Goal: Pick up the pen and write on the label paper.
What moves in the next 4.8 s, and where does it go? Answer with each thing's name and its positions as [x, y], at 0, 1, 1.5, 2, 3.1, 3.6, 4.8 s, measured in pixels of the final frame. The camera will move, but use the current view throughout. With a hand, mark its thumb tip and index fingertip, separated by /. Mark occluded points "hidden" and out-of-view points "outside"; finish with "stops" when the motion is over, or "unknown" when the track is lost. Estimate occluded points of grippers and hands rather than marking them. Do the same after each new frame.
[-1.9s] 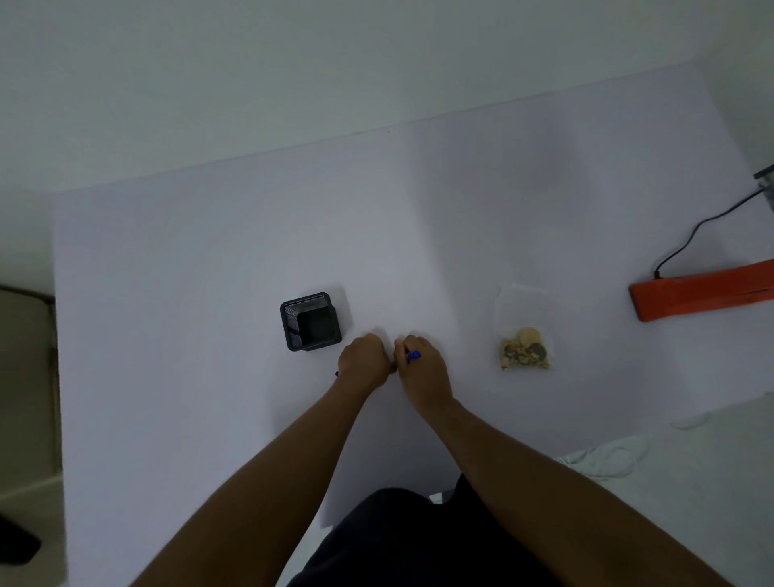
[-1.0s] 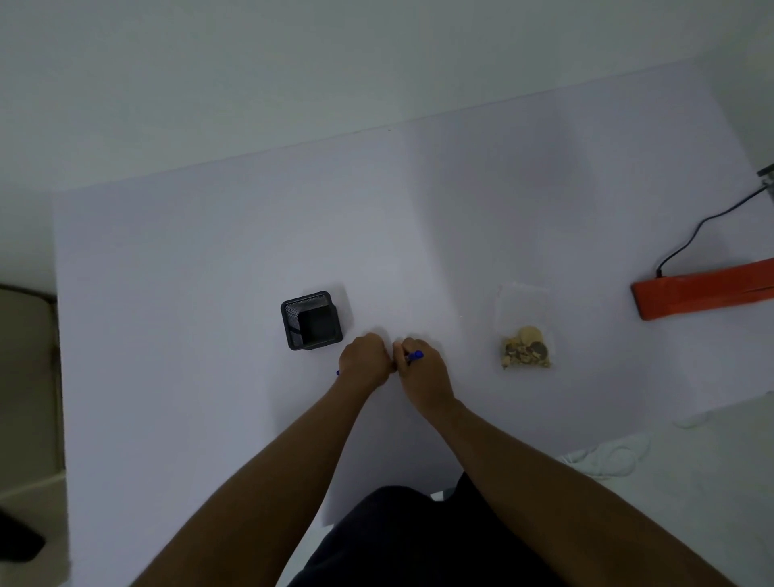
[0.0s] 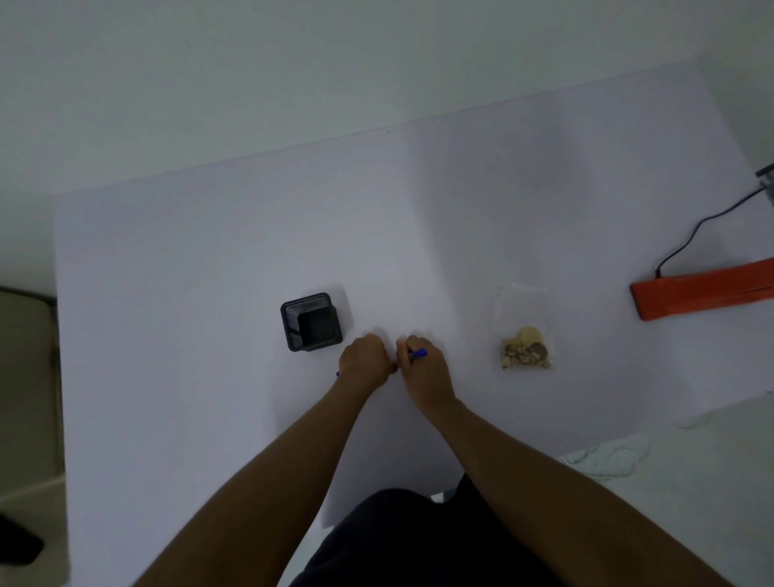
blue marker pen: [415, 355] [411, 356] [412, 358] [411, 358] [419, 357] [419, 364] [370, 335]
left hand: [396, 367]/[381, 365] [395, 365]/[379, 364] [395, 365]/[380, 363] [396, 367]/[380, 364] [395, 367]/[380, 364] [369, 368]/[364, 365] [303, 344]/[316, 338]
right hand: [404, 343]/[406, 362] [400, 348]/[401, 366] [401, 350]/[403, 368] [402, 347]/[402, 365] [404, 342]/[406, 361] [408, 344]/[412, 366] [359, 297]/[337, 332]

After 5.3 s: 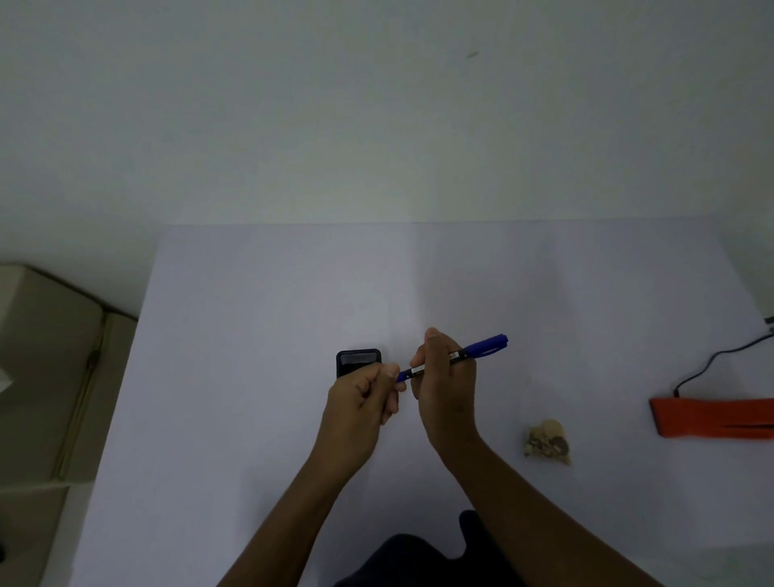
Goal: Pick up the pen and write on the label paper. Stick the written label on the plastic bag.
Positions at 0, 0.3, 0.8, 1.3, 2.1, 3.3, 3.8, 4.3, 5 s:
blue marker pen: [447, 359] [425, 347] [338, 357] [355, 366] [334, 269] stops
black mesh pen holder: [358, 363] [358, 363] [358, 363] [359, 372] [343, 275] [344, 282] stops
left hand: [389, 367]/[404, 391] [369, 352]/[382, 374] [320, 337]/[321, 344] [344, 365]/[335, 357] [325, 276]/[325, 277] [476, 348]/[469, 334] [530, 431]/[513, 413] [464, 443]/[451, 425] [449, 443]/[445, 443]
right hand: [426, 336]/[419, 367] [398, 325]/[394, 352] [394, 361]/[392, 370] [380, 375]/[381, 377] [361, 276]/[362, 272] [507, 350]/[504, 344] [563, 429]/[556, 423] [526, 441]/[521, 438] [469, 435]/[462, 427]

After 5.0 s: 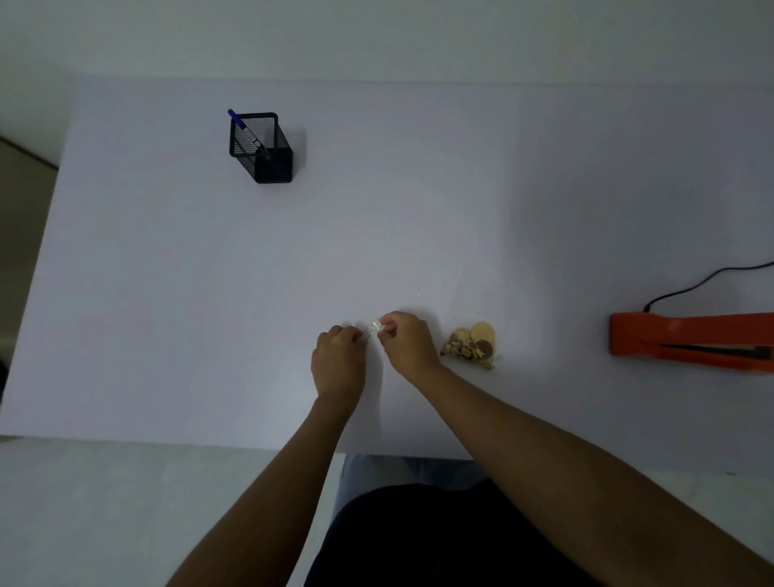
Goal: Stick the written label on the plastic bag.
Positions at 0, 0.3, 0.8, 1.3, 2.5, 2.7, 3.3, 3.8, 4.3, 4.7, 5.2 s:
small white label: [373, 328] [371, 328] [383, 321] [392, 318] [372, 315] [369, 317] [446, 322] [484, 317] [480, 311] stops
white label backing strip: hidden hidden hidden hidden [389, 327] [377, 339] stops
left hand: [359, 334]/[359, 335] [358, 335]/[359, 337] [378, 328]/[374, 316] [386, 323]/[387, 311] [360, 314]/[367, 307] [357, 318]/[367, 313] [438, 326]/[441, 319] [476, 315]/[477, 315] [473, 312]/[470, 306] [476, 305]/[470, 310] [470, 302]/[466, 311]
right hand: [386, 330]/[384, 322] [380, 329]/[379, 326] [390, 314]/[383, 315] [401, 316]/[390, 317] [405, 333]/[397, 335] [397, 343]/[390, 349] [456, 324]/[453, 337] [490, 318]/[489, 328] [488, 313]/[488, 322] [486, 313]/[487, 326] [485, 312]/[492, 329]

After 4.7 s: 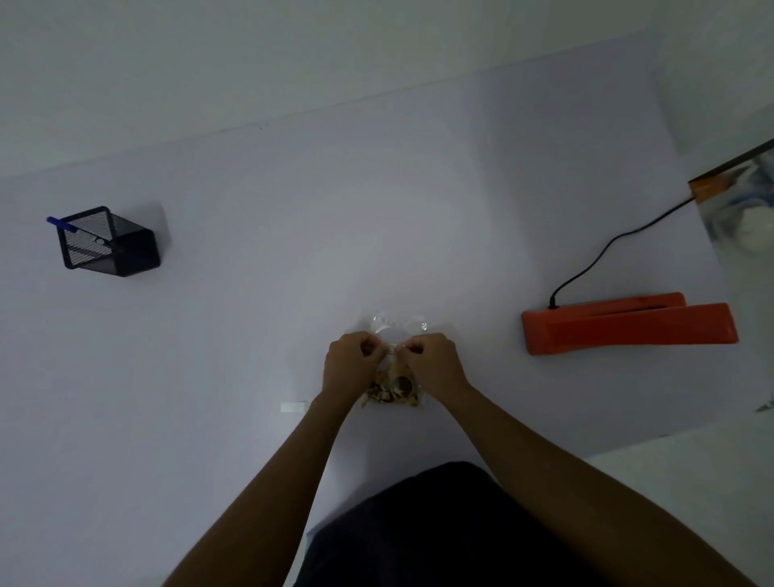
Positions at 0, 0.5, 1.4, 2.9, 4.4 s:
small white label: [392, 350] [390, 350] [392, 349] [394, 350] [368, 311]
clear plastic bag of coins: [394, 367] [394, 367] [394, 367] [393, 370] [368, 334]
left hand: [385, 346]/[382, 351] [380, 343]/[378, 353] [386, 343]/[380, 351] [382, 346]/[368, 345] [346, 355]/[338, 350]
right hand: [399, 348]/[404, 361] [397, 348]/[410, 362] [395, 348]/[427, 365] [407, 344]/[425, 361] [392, 354]/[398, 342]

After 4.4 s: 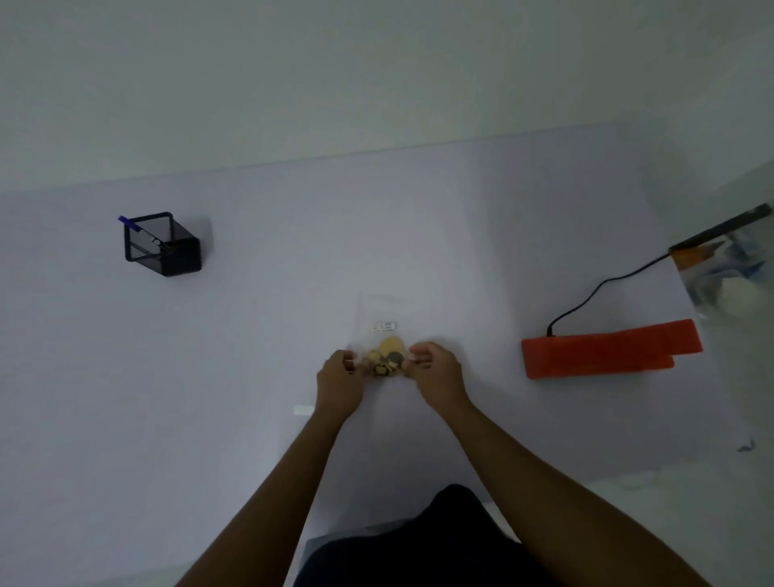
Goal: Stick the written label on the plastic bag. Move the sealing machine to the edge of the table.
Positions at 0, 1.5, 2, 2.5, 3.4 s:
small white label: [386, 326] [338, 211] stops
clear plastic bag of coins: [385, 346] [342, 229] stops
orange sealing machine: [606, 351] [606, 351] [606, 351] [607, 341] [549, 208]
left hand: [363, 364]/[354, 359] [347, 282]/[345, 278] [566, 340]/[534, 332] [587, 329]/[559, 336] [538, 182]/[495, 210]
right hand: [405, 367]/[411, 357] [385, 293]/[392, 282] [592, 400]/[587, 398] [641, 384]/[660, 355] [591, 246]/[592, 219]

